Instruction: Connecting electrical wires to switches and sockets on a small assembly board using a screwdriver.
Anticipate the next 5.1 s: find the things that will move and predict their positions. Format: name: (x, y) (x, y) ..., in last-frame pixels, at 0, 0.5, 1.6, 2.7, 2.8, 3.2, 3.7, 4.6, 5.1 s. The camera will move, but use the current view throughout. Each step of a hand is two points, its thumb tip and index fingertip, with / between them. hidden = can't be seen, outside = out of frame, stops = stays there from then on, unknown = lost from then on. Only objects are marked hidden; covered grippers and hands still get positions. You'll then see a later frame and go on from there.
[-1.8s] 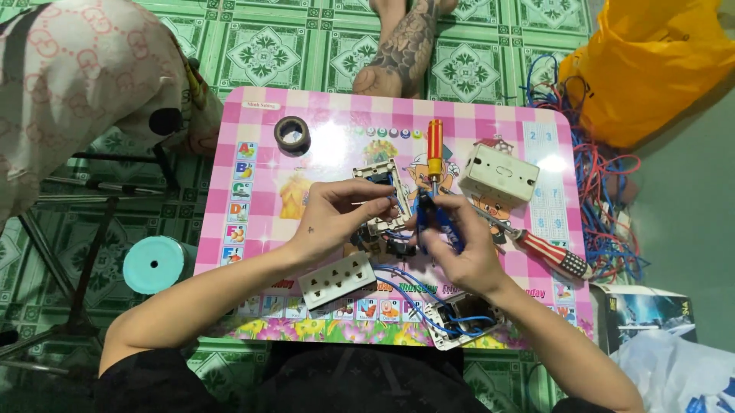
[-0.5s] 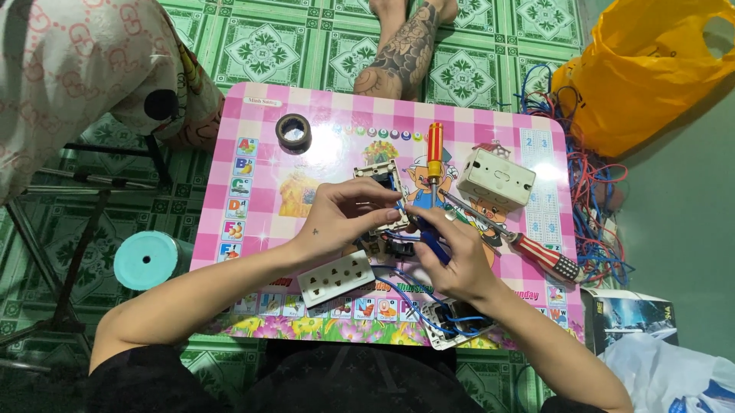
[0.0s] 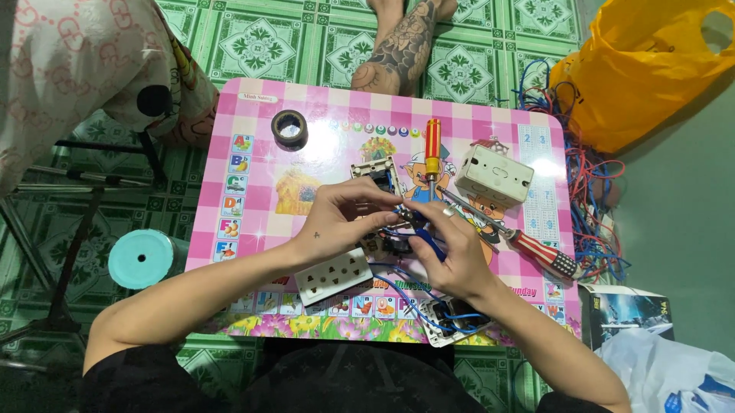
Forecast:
blue-handled wire cutters: (424, 232) (425, 233) (428, 233) (424, 254) (424, 254) (422, 251) (422, 248) (419, 258) (423, 254)
short piece of wire: (401, 210) (401, 214) (402, 215) (394, 245) (394, 246) (392, 242) (392, 238) (388, 256) (392, 247)
left hand: (398, 218)/(402, 196) (398, 218)/(403, 199) (398, 218)/(403, 201) (395, 251)/(414, 185) (396, 251)/(417, 184) (394, 247)/(416, 186) (391, 245)/(413, 191) (387, 260)/(389, 254) (390, 249)/(387, 245)
right hand: (414, 235)/(403, 203) (414, 237)/(403, 206) (416, 237)/(407, 209) (416, 260)/(402, 243) (416, 259)/(401, 241) (416, 252)/(401, 238) (416, 248)/(403, 238) (411, 266)/(400, 254) (410, 261)/(409, 236)

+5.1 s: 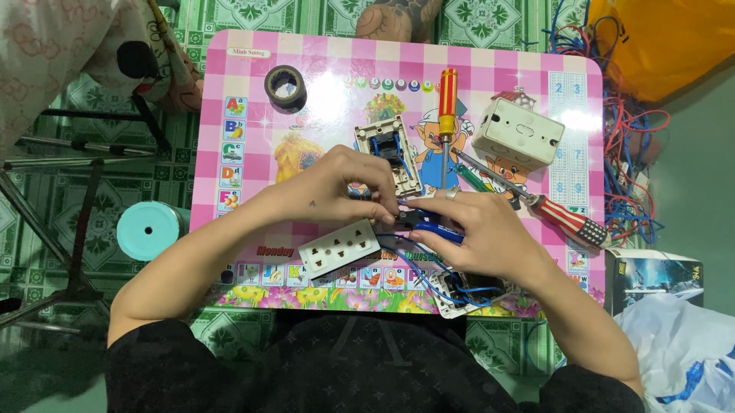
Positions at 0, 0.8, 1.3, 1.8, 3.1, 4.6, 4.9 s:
blue-handled wire cutters: (430, 225) (439, 196) (433, 190) (430, 192) (434, 194) (438, 217) (437, 216)
short piece of wire: (396, 218) (397, 174) (401, 163) (401, 172) (405, 178) (402, 204) (402, 203)
left hand: (394, 220)/(390, 216) (390, 176)/(380, 163) (393, 169)/(388, 142) (395, 177)/(393, 134) (396, 182)/(402, 111) (396, 205)/(400, 150) (395, 203)/(399, 148)
right hand: (416, 232)/(415, 205) (437, 209)/(413, 183) (436, 198)/(409, 178) (434, 198)/(410, 182) (436, 199)/(412, 187) (425, 228)/(408, 195) (422, 228)/(408, 192)

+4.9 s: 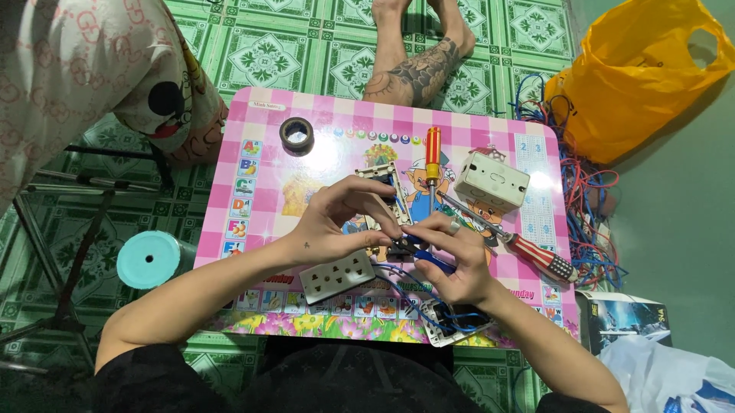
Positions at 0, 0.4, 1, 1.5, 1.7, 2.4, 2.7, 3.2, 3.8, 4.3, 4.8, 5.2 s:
blue-handled wire cutters: (427, 252) (427, 252) (426, 248) (429, 245) (429, 244) (429, 237) (433, 233) (408, 260) (425, 234) (430, 232) (428, 234) (429, 239)
short piece of wire: (397, 239) (396, 237) (396, 234) (398, 226) (398, 226) (396, 216) (395, 213) (392, 209) (389, 205) (393, 207) (394, 217) (394, 225)
left hand: (391, 239)/(395, 191) (388, 236)/(393, 189) (388, 230)/(391, 182) (388, 223)/(391, 173) (388, 223)/(390, 175) (385, 215)/(387, 164) (382, 203)/(379, 152) (385, 205)/(388, 175) (384, 202)/(390, 186) (391, 211)/(394, 194) (389, 222)/(393, 202) (386, 231)/(387, 210)
right hand: (414, 263)/(402, 231) (413, 260)/(403, 230) (418, 253)/(403, 232) (419, 247)/(407, 227) (419, 246)/(407, 226) (419, 237)/(408, 221) (420, 232)/(411, 216) (390, 262)/(386, 235) (412, 230)/(416, 205) (416, 233)/(425, 206) (417, 235)/(424, 209) (415, 240)/(420, 214)

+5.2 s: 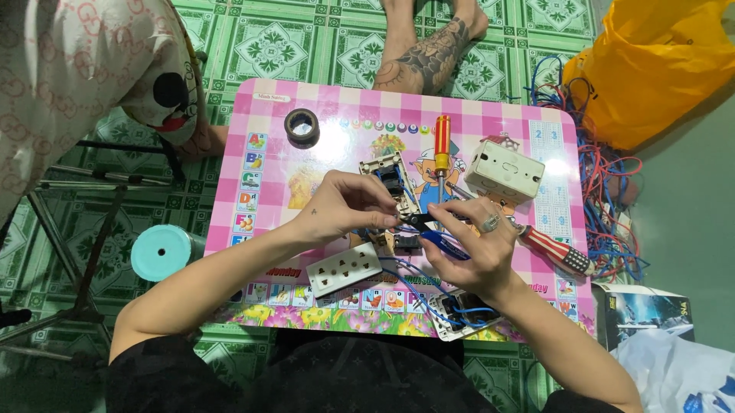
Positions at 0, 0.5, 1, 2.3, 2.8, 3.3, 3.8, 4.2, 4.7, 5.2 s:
short piece of wire: (400, 218) (397, 221) (398, 220) (402, 207) (395, 190) (398, 190) (400, 195) (403, 196) (401, 203) (399, 203)
left hand: (391, 224)/(393, 203) (393, 228)/(390, 210) (391, 228)/(391, 209) (398, 211)/(397, 193) (390, 189)/(394, 185) (389, 189)/(396, 182) (391, 195)/(397, 186) (393, 201)/(398, 184) (396, 207)/(396, 186) (395, 209)/(393, 186)

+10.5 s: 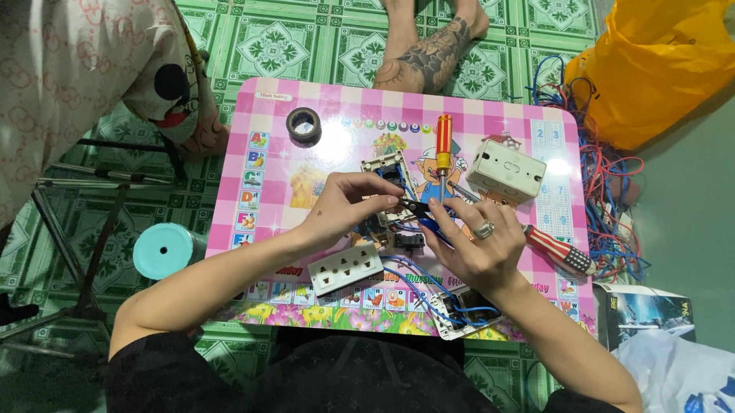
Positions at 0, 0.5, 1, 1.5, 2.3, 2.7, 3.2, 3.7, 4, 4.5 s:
left hand: (395, 204)/(400, 193) (395, 202)/(402, 188) (381, 227)/(392, 233) (381, 245)/(392, 249) (394, 212)/(397, 209) (405, 202)/(407, 197) (402, 197)/(406, 191) (399, 196)/(404, 189) (396, 204)/(400, 192) (396, 206)/(400, 196)
right hand: (425, 222)/(431, 199) (427, 218)/(432, 196) (425, 215)/(437, 189) (426, 213)/(434, 187) (437, 223)/(448, 191) (434, 223)/(442, 189) (434, 226)/(443, 190) (430, 220)/(440, 192) (422, 221)/(436, 193) (423, 225)/(431, 200)

